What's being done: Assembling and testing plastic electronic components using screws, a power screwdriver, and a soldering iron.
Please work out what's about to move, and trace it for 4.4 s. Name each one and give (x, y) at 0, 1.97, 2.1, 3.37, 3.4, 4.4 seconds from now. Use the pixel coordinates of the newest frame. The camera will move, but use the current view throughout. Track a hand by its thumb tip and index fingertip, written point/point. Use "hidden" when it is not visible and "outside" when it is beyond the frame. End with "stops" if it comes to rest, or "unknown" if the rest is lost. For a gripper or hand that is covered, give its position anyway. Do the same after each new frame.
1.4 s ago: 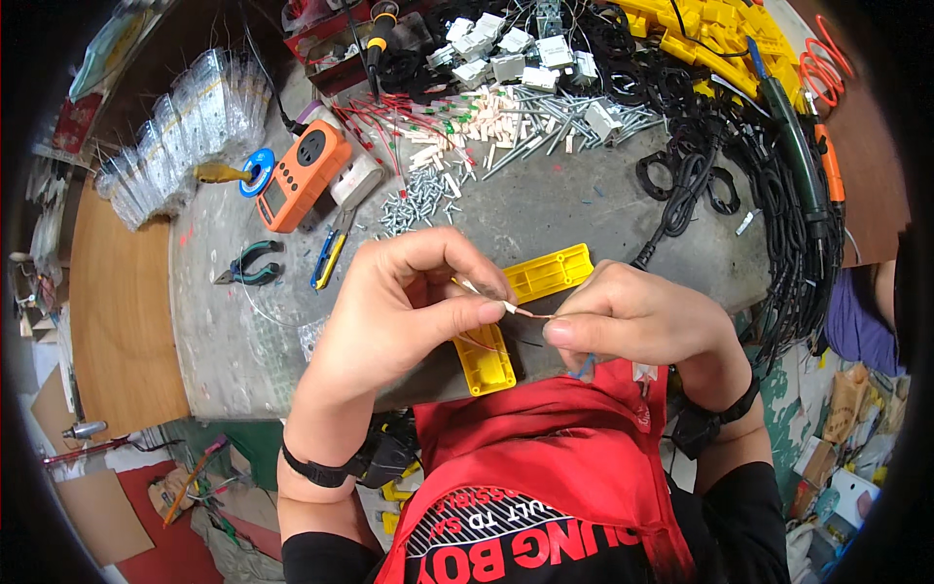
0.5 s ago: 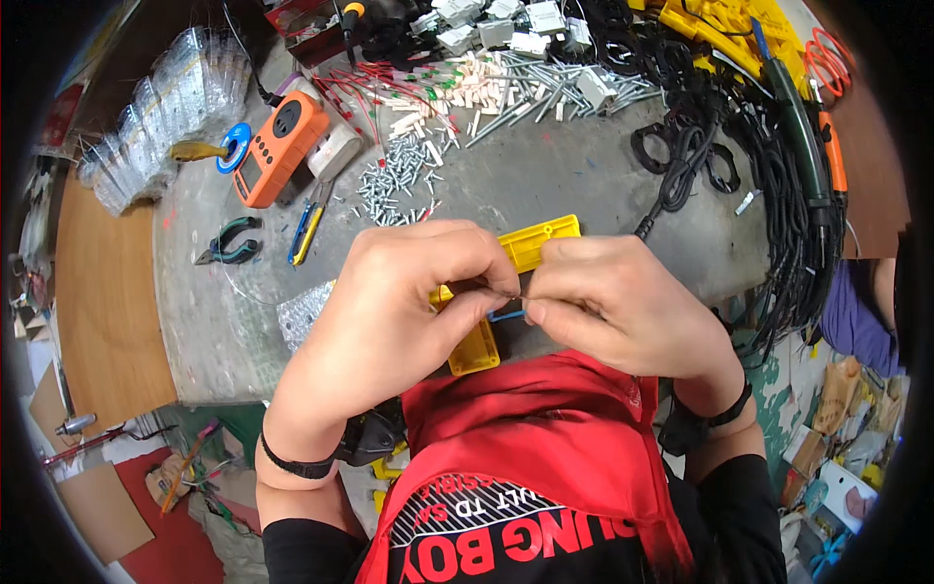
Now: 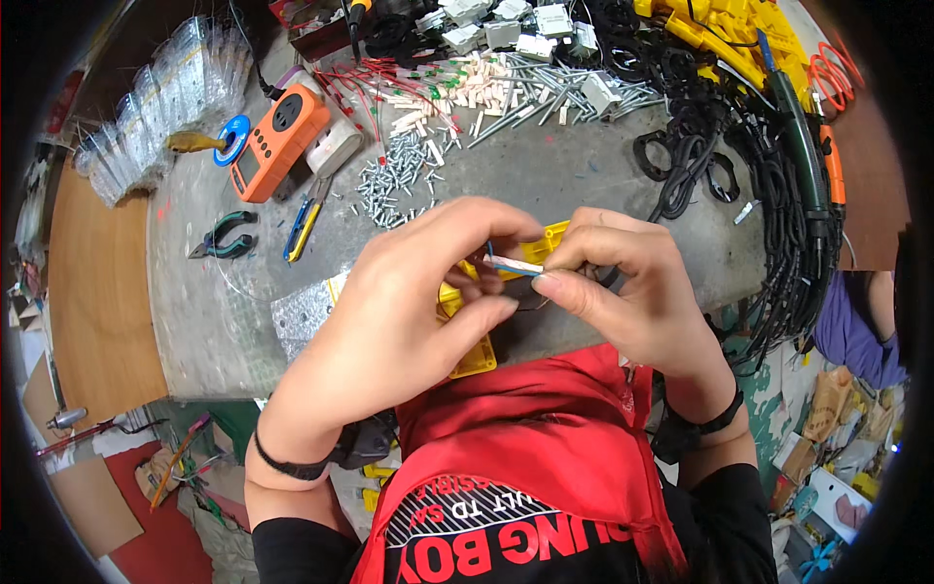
yellow plastic housing with metal heating plate and wires: (455, 304) (453, 314) (453, 313) (451, 320) (450, 321) (463, 324)
black power cord with blue and brown leads: (664, 209) (639, 216) (635, 215) (605, 211) (601, 214) (618, 215)
small white insulating sleeve: (517, 264) (472, 258) (471, 261) hidden hidden hidden
left hand: (514, 298)/(519, 271) (447, 278)/(453, 238) (446, 273)/(452, 243) (440, 284)/(436, 276) (442, 284)/(437, 275) (446, 303)/(450, 291)
right hand: (543, 287)/(557, 280) (488, 261)/(488, 264) (487, 263)/(488, 267) (472, 275)/(479, 259) (473, 273)/(480, 255) (484, 295)/(488, 279)

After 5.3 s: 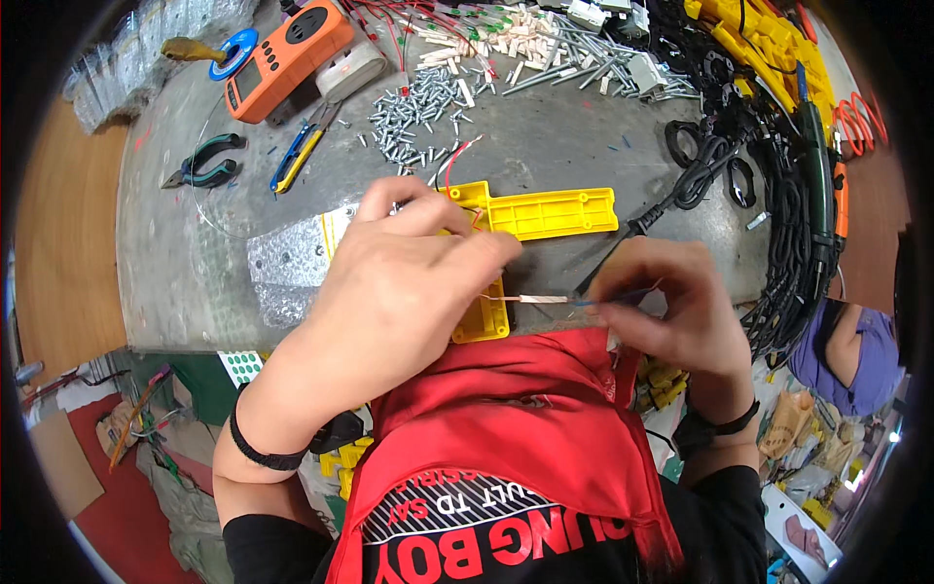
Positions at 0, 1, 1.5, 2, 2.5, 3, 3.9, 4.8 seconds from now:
yellow plastic housing with metal heating plate and wires: (479, 222) (487, 297) (551, 207) (533, 198) (547, 204) stops
black power cord with blue and brown leads: (671, 201) (675, 195) (700, 189) (689, 189) (689, 196) (686, 192) stops
left hand: (472, 277)/(497, 256) (510, 214)/(523, 202) (525, 245)/(535, 230) (545, 248)/(550, 230) (541, 251)/(546, 238) (541, 256)/(543, 243) stops
right hand: (607, 305)/(603, 290) (628, 293)/(625, 279) (595, 254)/(596, 228) (580, 250)/(585, 246) (578, 246)/(581, 243) (580, 250)/(578, 259) (580, 254)/(591, 254) (577, 259)/(594, 242)

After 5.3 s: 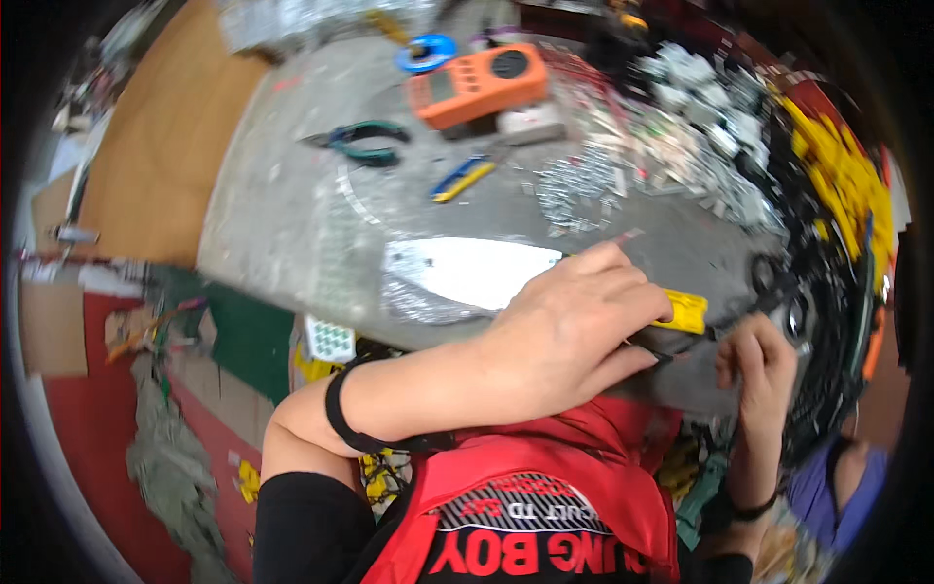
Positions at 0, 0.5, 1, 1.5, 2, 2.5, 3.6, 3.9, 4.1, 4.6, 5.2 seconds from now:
black power cord with blue and brown leads: (759, 304) (739, 324) stops
blue solder spool with a brush in its hole: (426, 54) (426, 54) (427, 48) (453, 19) stops
length of thin solder wire: (355, 201) (347, 211) (443, 203) (368, 205) (288, 212) (370, 228) (467, 195) (460, 194) (452, 195) (532, 221) (516, 272)
black and orange soldering iron: (630, 26) (630, 26) (630, 26) (630, 26) (630, 26) (708, 13) (762, 192) (763, 190) (761, 197) (790, 201) (832, 355)
left hand: (639, 355)/(660, 321) (334, 224)/(327, 213) (411, 239)/(428, 216) (89, 208)/(103, 178) (388, 255)/(433, 221) (518, 288)/(578, 241) (595, 217)/(604, 201) (590, 215)/(603, 194) (592, 219)/(605, 198) (551, 232)/(569, 209) (632, 328)/(648, 319)
right hand: (736, 330)/(731, 352) (735, 302)/(741, 321) (430, 30)/outside outside (671, 35)/(630, 2) (668, 8)/outside (772, 172)/(764, 170) (769, 171)/(759, 173) (772, 180)/(763, 177) (799, 185)/(791, 183) (866, 343)/(851, 306)

